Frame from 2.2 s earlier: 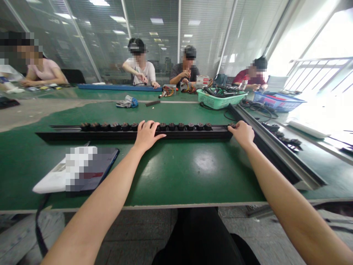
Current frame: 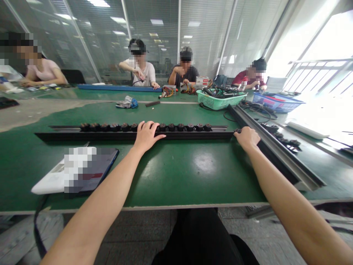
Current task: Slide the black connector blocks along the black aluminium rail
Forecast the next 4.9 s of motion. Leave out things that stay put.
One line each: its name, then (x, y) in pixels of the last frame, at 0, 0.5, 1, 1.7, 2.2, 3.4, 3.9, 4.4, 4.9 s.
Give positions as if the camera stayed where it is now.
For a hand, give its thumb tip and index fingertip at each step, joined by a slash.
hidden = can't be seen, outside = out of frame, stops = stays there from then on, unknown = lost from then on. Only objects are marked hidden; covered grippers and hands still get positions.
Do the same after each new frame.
right hand: (235, 134)/(241, 134) (237, 127)/(239, 126) (208, 126)/(210, 126) (207, 127)/(209, 130) (207, 127)/(209, 130) stops

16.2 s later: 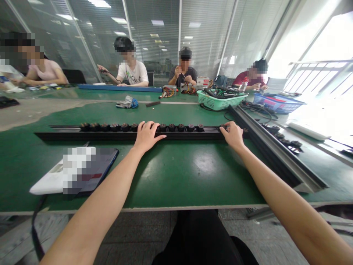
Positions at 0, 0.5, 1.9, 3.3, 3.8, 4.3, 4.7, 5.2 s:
black connector block: (226, 128) (226, 128) (228, 128) (229, 128) (230, 128) (231, 129) (232, 128) (235, 128)
right hand: (221, 128)/(223, 127) (222, 128)/(225, 126) (224, 128)/(227, 127) (226, 128)/(229, 128) (226, 128)/(230, 127) (227, 128)/(230, 128) (229, 128)/(232, 128) (231, 128)/(235, 129)

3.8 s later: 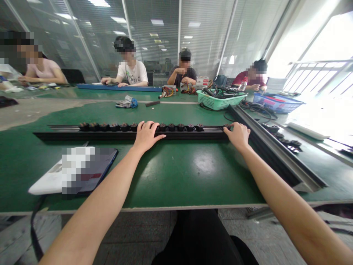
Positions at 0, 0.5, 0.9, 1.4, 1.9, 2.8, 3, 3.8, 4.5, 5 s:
black connector block: (229, 128) (230, 128) (232, 128) (234, 128) stops
right hand: (225, 128)/(230, 126) (227, 128)/(230, 128) (229, 128)/(232, 128) (231, 128)/(235, 128) (232, 128)/(236, 128) (232, 128)/(238, 129) (233, 128)/(238, 129) (233, 128)/(238, 129) (233, 128)/(242, 127) (232, 128)/(235, 127)

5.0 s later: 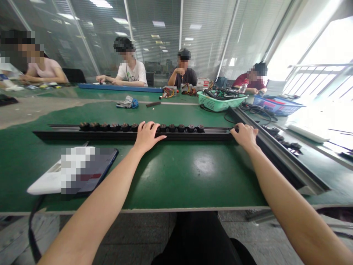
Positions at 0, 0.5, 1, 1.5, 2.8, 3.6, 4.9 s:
black connector block: (237, 130) (240, 131) (242, 133) (247, 139) stops
right hand: (233, 129)/(236, 128) (236, 130)/(239, 129) (239, 130)/(238, 128) (198, 135)/(196, 126) (201, 130)/(196, 127) stops

